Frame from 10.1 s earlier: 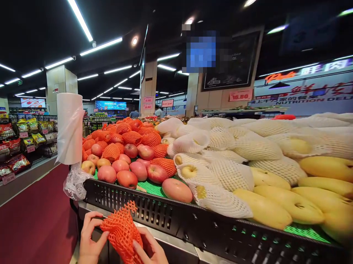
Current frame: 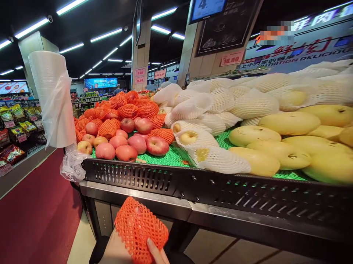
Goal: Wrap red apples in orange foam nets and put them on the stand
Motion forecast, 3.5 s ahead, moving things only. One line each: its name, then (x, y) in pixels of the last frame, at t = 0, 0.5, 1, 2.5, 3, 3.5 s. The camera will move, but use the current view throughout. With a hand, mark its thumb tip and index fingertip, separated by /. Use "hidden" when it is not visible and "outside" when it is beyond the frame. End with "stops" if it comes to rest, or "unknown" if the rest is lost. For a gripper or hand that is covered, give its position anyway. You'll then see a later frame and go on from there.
orange foam net: hidden (149, 238) (178, 162) (186, 153) stops
red apple: hidden (150, 234) (172, 160) (179, 153) stops

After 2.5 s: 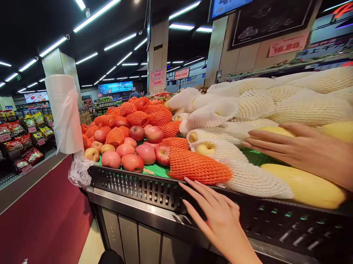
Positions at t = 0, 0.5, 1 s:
right hand: (186, 201)/(180, 185) (183, 198)/(180, 192) (179, 196)/(179, 195)

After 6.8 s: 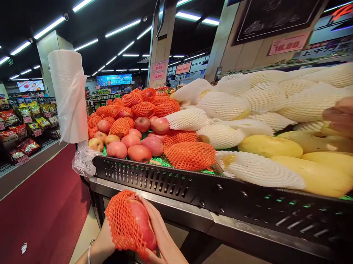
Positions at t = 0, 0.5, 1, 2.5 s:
orange foam net: (125, 221) (128, 224) (132, 226) (126, 216)
left hand: (133, 230)/(130, 210) (143, 246)/(135, 207) unknown
right hand: (136, 243)/(138, 201) (144, 227)/(131, 203) (145, 230)/(135, 204) (138, 233)/(138, 207)

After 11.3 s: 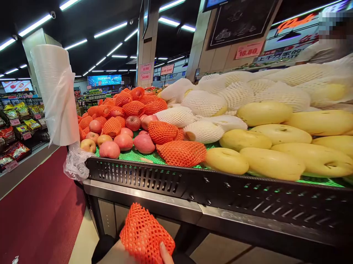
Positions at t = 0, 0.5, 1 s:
orange foam net: (145, 236) (149, 237) (150, 224)
red apple: (143, 239) (148, 238) (149, 219)
left hand: outside/(164, 263) outside/(150, 216) outside/(130, 203)

